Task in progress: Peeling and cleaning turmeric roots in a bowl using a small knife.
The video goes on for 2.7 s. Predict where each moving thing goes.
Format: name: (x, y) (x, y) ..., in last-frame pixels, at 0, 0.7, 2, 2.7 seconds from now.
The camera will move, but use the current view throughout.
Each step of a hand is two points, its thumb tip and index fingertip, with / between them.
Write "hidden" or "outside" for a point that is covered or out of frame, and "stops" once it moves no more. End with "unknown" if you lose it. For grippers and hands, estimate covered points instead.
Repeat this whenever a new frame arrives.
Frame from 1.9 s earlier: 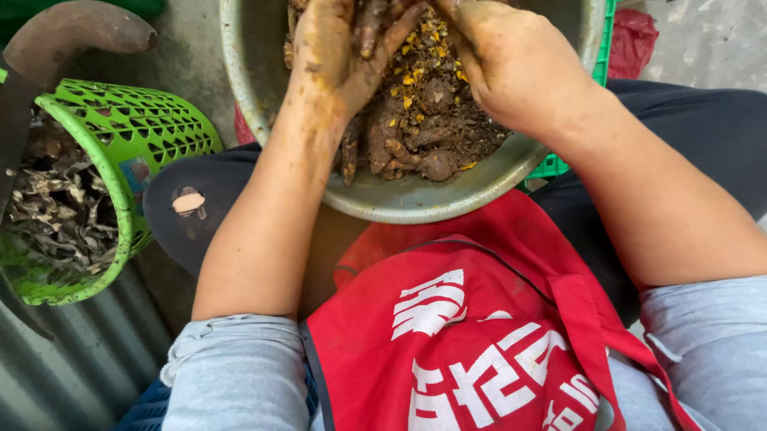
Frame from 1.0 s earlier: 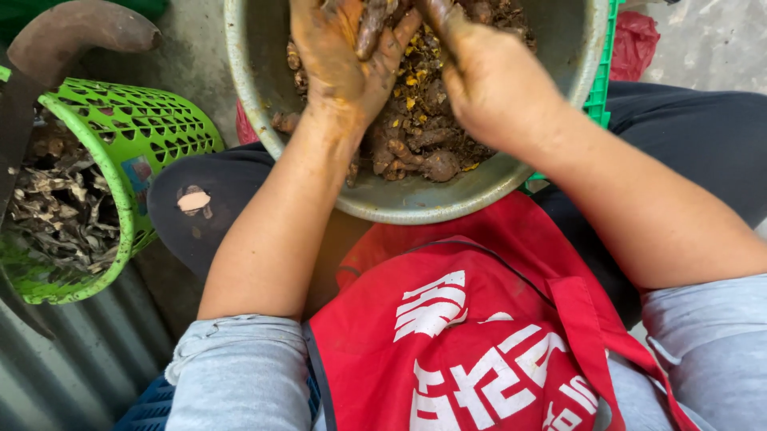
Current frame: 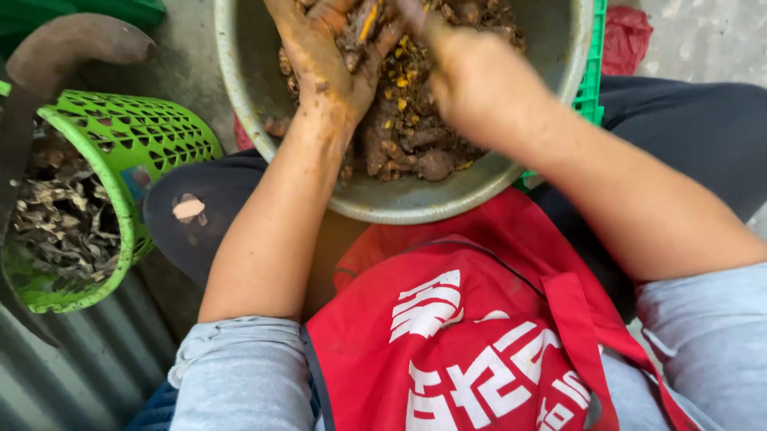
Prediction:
small knife: (407, 10) (376, 37) hidden (378, 13)
right hand: (436, 78)/(403, 12) (434, 113)/(382, 32) (441, 58)/outside (439, 77)/(388, 14)

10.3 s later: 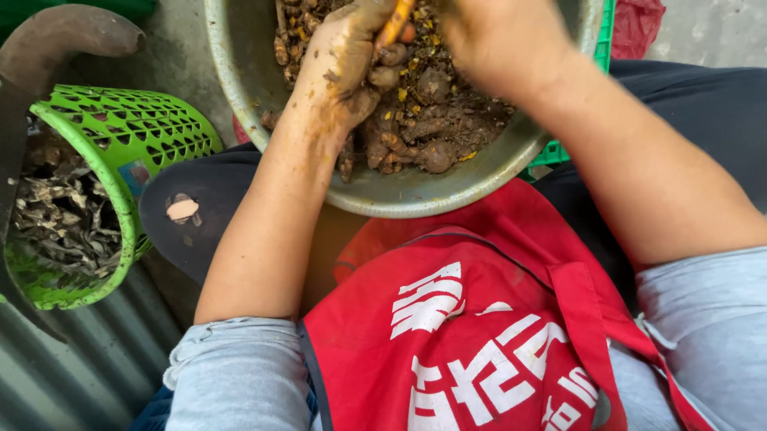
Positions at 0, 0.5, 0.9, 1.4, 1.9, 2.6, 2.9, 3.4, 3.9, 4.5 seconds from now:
finger-shaped turmeric root: (394, 24) (401, 23) (392, 21) (378, 25) outside (395, 18) (399, 24) outside outside outside
left hand: outside/(409, 10) outside/(414, 4) outside/(400, 2) outside/(363, 9) outside outside outside outside outside/(387, 4) outside

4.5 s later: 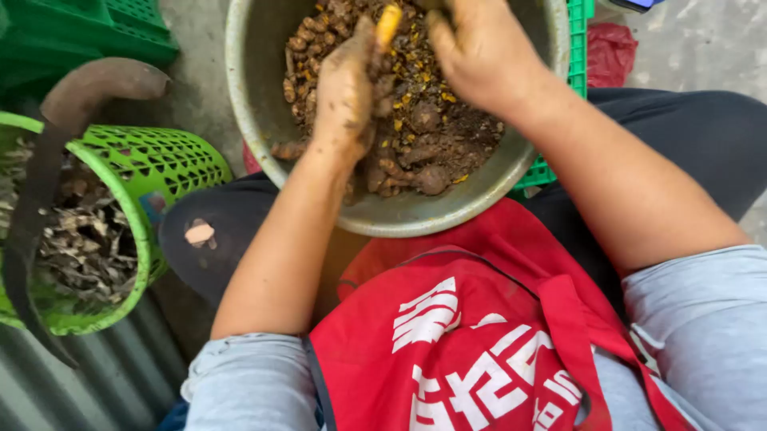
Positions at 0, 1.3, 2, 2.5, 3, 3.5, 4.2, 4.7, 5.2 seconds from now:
finger-shaped turmeric root: (385, 34) (383, 32) (378, 37) (364, 34) (371, 48) (365, 51) (366, 48) (362, 53) (350, 36)
small knife: hidden hidden hidden hidden (402, 32) (389, 33) hidden hidden (413, 60)
left hand: (371, 20)/(387, 34) (373, 22)/(390, 29) (370, 29)/(393, 37) (355, 20)/(400, 21) (360, 25)/(381, 8) (279, 1)/outside outside outside outside/(342, 5)
right hand: (433, 14)/(434, 14) (434, 13)/(434, 11) (428, 41)/(424, 19) (436, 22)/(434, 16) (425, 77)/(396, 9) (419, 85)/(402, 39) (437, 85)/(393, 16) (434, 93)/(385, 32) (475, 88)/(410, 47)

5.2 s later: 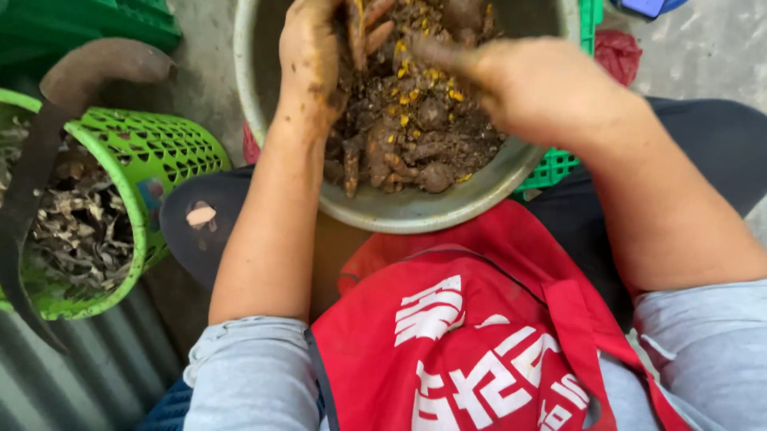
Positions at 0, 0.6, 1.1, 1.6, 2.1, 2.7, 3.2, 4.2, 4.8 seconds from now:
finger-shaped turmeric root: (356, 31) (373, 49) (362, 48) (354, 39) (350, 37) (355, 46) (349, 42) (366, 62) (371, 56)
small knife: (419, 57) (399, 18) (390, 24) (380, 66) (368, 90) (359, 38) (344, 98) (375, 27) (380, 28)
left hand: outside outside/(373, 8) (364, 0)/(352, 16) outside/(344, 15) outside/(343, 3) outside/(343, 10) outside/(335, 7) outside/(361, 19) (373, 15)/(367, 37)
right hand: (480, 88)/(417, 44) (460, 66)/(415, 5) (457, 70)/(399, 27) (447, 94)/(385, 61) (423, 104)/(370, 70) (418, 84)/(368, 41) (410, 122)/(356, 85) (430, 75)/(388, 16) (437, 70)/(408, 32)

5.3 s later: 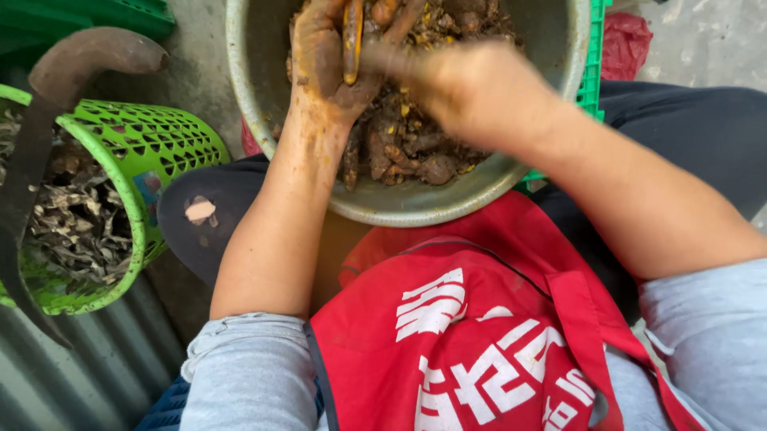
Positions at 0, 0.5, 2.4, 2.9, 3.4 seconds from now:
small knife: (379, 62) (374, 56) (370, 51) (360, 76) (352, 97)
right hand: (422, 90)/(371, 53) (456, 87)/(387, 38) (409, 83)/(372, 40) (420, 67)/(413, 58) (405, 113)/(390, 99)

